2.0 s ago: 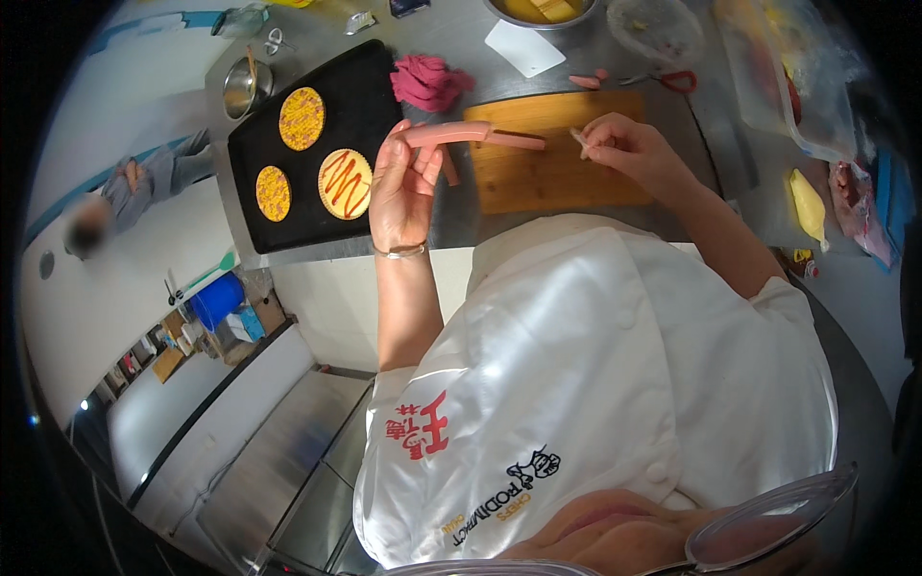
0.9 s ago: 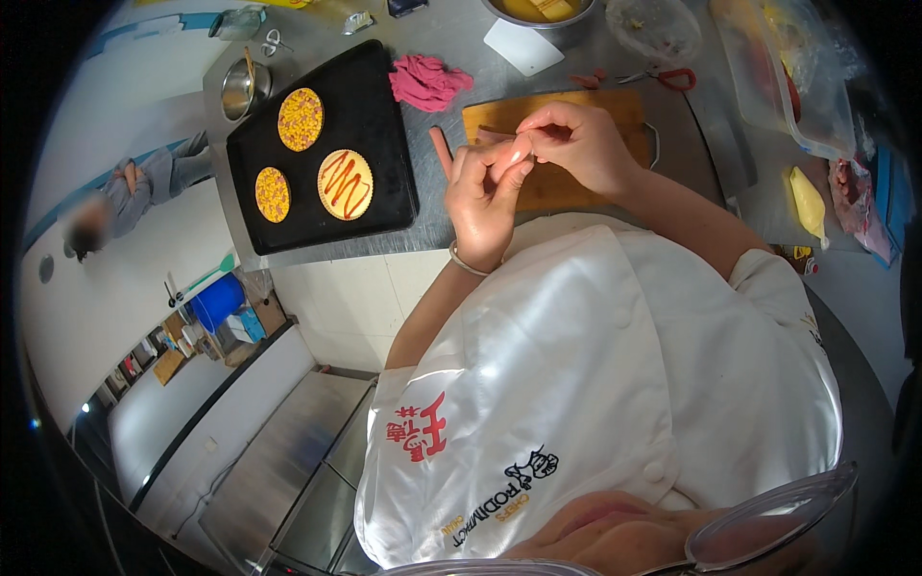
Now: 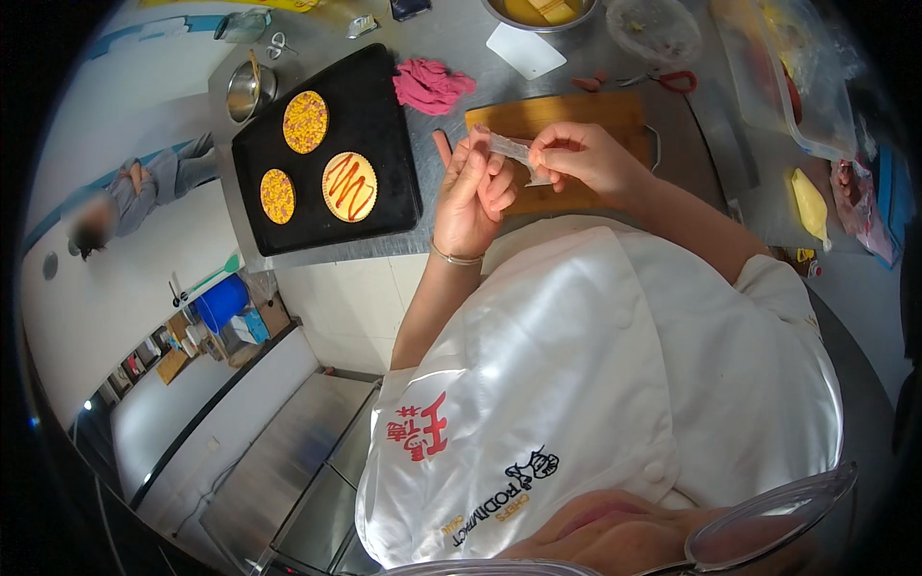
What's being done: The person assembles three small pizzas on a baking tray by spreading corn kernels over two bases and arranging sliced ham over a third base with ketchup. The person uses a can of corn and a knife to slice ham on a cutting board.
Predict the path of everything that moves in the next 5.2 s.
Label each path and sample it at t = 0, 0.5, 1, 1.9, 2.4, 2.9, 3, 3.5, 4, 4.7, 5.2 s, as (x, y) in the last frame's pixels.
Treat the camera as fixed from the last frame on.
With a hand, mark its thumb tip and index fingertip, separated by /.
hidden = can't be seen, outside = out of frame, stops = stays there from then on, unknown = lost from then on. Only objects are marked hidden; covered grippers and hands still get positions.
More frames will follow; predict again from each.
pink ham sausage: (481, 151) (474, 157) (484, 167) (490, 174) (484, 176) (465, 171) (443, 159) (434, 168) (426, 192) (514, 184) (549, 165)
pink ham sausage: (514, 143) (514, 143) (514, 143) (514, 143) (514, 143) (514, 143) (514, 143) (514, 143) (514, 143) (513, 138) (507, 112)
clear sausage casing: (513, 151) (505, 154) (510, 158) (520, 172) (531, 173) (553, 163) (575, 163) (529, 4) outside outside outside
left hand: (446, 149)/(479, 136) (441, 139)/(472, 129) (451, 142)/(478, 133) (475, 147)/(484, 140) (465, 147)/(474, 137) (427, 147)/(442, 137) (410, 143)/(423, 136) (399, 154)/(407, 148) (402, 172)/(420, 161) (521, 189)/(521, 182) (556, 166)/(561, 164)
right hand: (537, 156)/(532, 162) (541, 169)/(540, 167) (539, 163)/(533, 164) (557, 171)/(562, 171) (574, 171)/(576, 168) (603, 165)/(608, 166) (606, 171)/(611, 171) outside outside (526, 142)/(526, 131) (672, 174)/(675, 155)

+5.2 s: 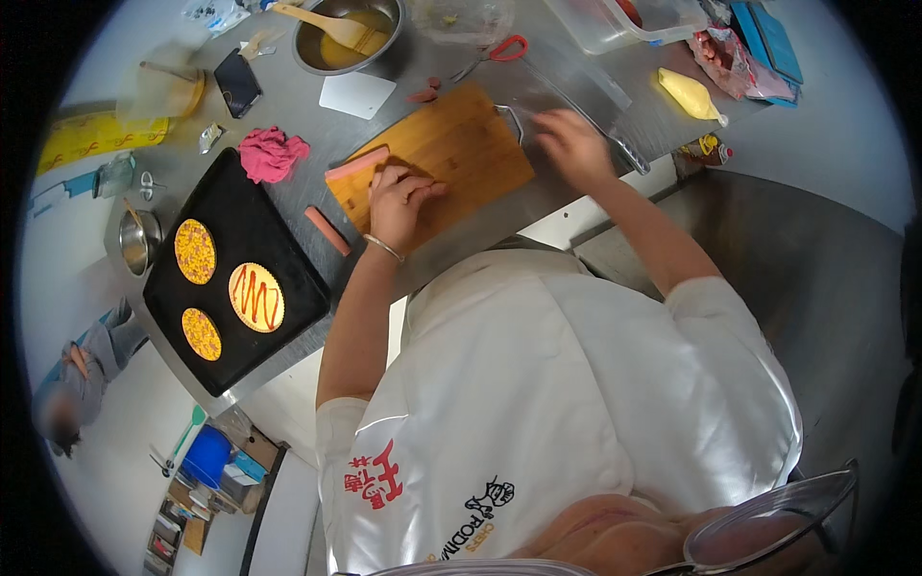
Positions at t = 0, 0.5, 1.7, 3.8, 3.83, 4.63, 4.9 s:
clear plastic storage bin: (627, 17) (627, 17) (643, 10) outside stops
left hand: (427, 189)/(431, 184) (426, 190)/(429, 190) (432, 192)/(426, 190) (444, 198)/(446, 189) (446, 198)/(448, 189) (444, 218)/(448, 191) (448, 220)/(452, 195)
right hand: (538, 138)/(533, 119) (560, 160)/(557, 140) (671, 98)/(680, 94) outside outside outside outside

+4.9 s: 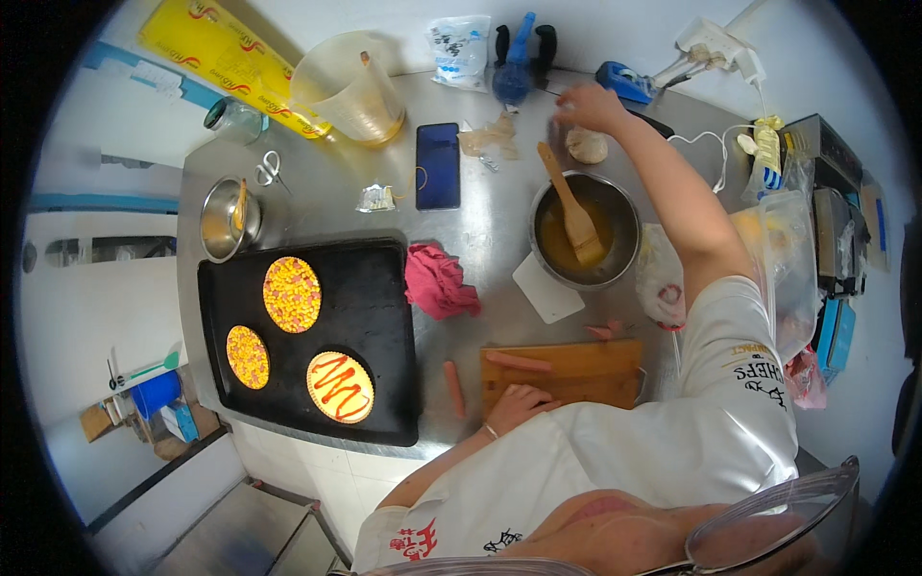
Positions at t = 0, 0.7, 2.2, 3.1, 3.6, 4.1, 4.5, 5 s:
long black-handled knife: hidden hidden (517, 70) (669, 262) (738, 448) (609, 404) (584, 419) (578, 419)
left hand: (543, 417)/(558, 400) (542, 417)/(557, 400) (552, 415)/(560, 401) (553, 406)/(559, 400) (463, 409)/(464, 399) (538, 416)/(562, 408) (538, 415)/(555, 407) (535, 416)/(550, 408)
right hand: (563, 115)/(562, 104) (570, 116)/(556, 111) (498, 49)/(506, 66) outside (723, 491)/(725, 424) (629, 454)/(632, 432) (625, 447)/(612, 435) (622, 448)/(607, 438)

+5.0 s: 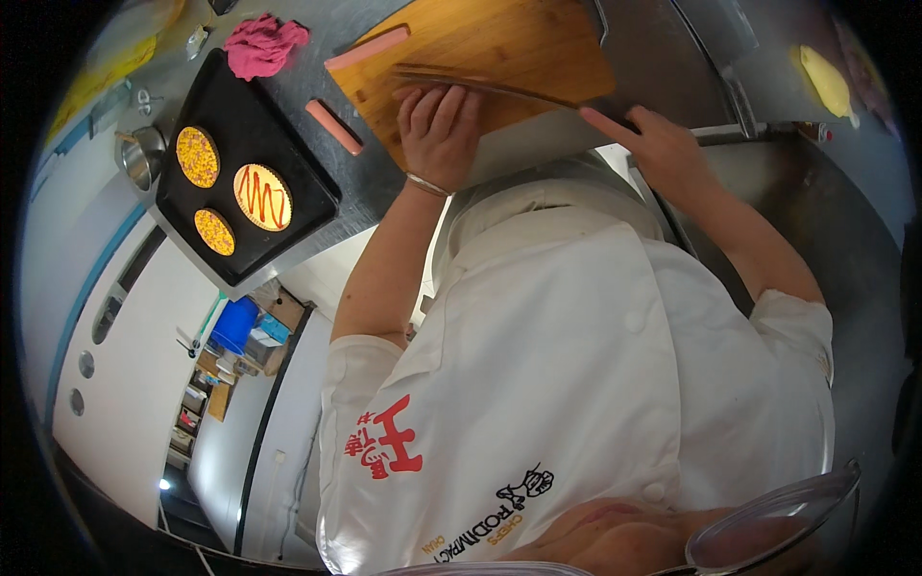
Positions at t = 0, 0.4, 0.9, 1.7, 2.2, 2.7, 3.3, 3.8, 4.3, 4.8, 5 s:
long black-handled knife: (530, 96) (578, 100) (522, 92) (581, 116) (557, 115) (531, 108) (527, 109) (543, 127) (558, 133) (553, 131) (554, 142)
left hand: (470, 115)/(477, 94) (471, 112)/(477, 88) (471, 112)/(475, 89) (469, 117)/(469, 89) (468, 117)/(468, 90) (467, 115)/(463, 89) (466, 117)/(460, 90) (465, 119)/(455, 89) (462, 119)/(452, 89) stops
right hand: (634, 135)/(585, 111) (669, 153)/(629, 126) (623, 138)/(575, 110) (660, 167)/(620, 135) (644, 172)/(605, 140) (624, 164)/(581, 134) (619, 169)/(577, 135) (633, 190)/(589, 155) (642, 198)/(603, 166) (629, 190)/(595, 156) (631, 205)/(594, 171)

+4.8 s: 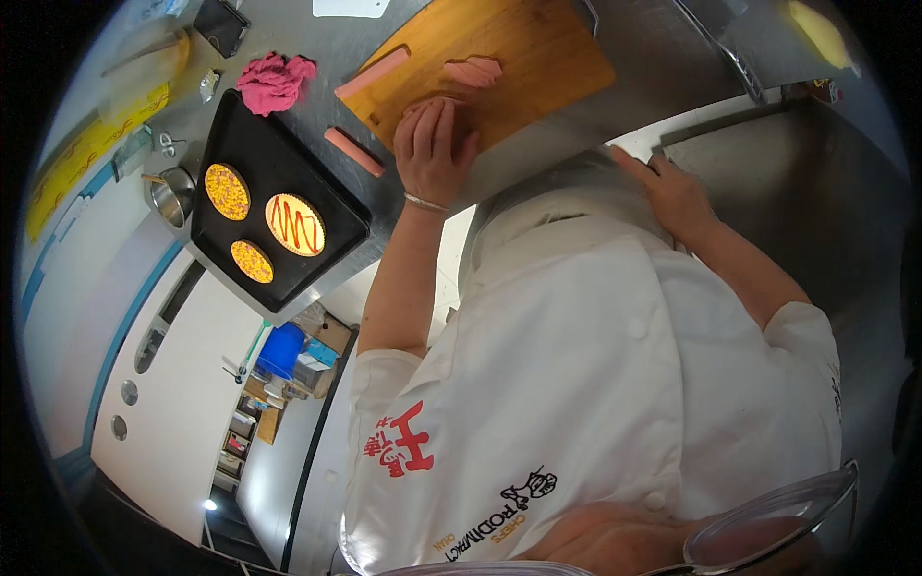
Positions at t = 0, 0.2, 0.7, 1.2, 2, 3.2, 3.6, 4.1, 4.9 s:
long black-handled knife: (568, 130) (569, 140) (569, 123) (553, 128) (555, 120) (567, 121) (518, 115) (553, 133) (516, 116)
left hand: (469, 132)/(455, 102) (470, 133)/(455, 104) (469, 133)/(449, 105) (470, 133)/(448, 106) (443, 121)/(447, 110) (443, 117)/(446, 106) (438, 119)/(445, 109) (441, 117)/(442, 110) (433, 122)/(438, 113)
right hand: (652, 179)/(611, 149) (656, 195)/(613, 165) (654, 183)/(616, 154) (645, 186)/(600, 155) (643, 176)/(604, 145) (657, 174)/(610, 143) (626, 161)/(570, 132) (660, 183)/(605, 152) (625, 159)/(572, 131)

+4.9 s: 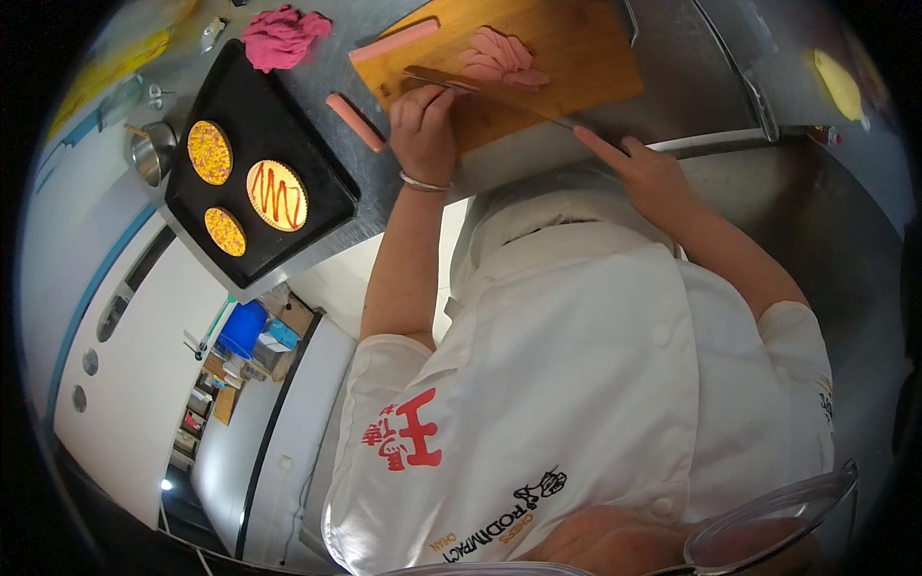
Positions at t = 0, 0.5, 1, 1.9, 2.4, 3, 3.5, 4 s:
long black-handled knife: (530, 111) (564, 132) (572, 126) (534, 113) (566, 128) (550, 117) (573, 121) (575, 117)
right hand: (633, 169)/(586, 135) (658, 192)/(613, 156) (663, 188)/(622, 152) (634, 168)/(587, 134) (658, 185)/(616, 149) (639, 173)/(597, 138) (657, 182)/(620, 147) (661, 177)/(626, 139)

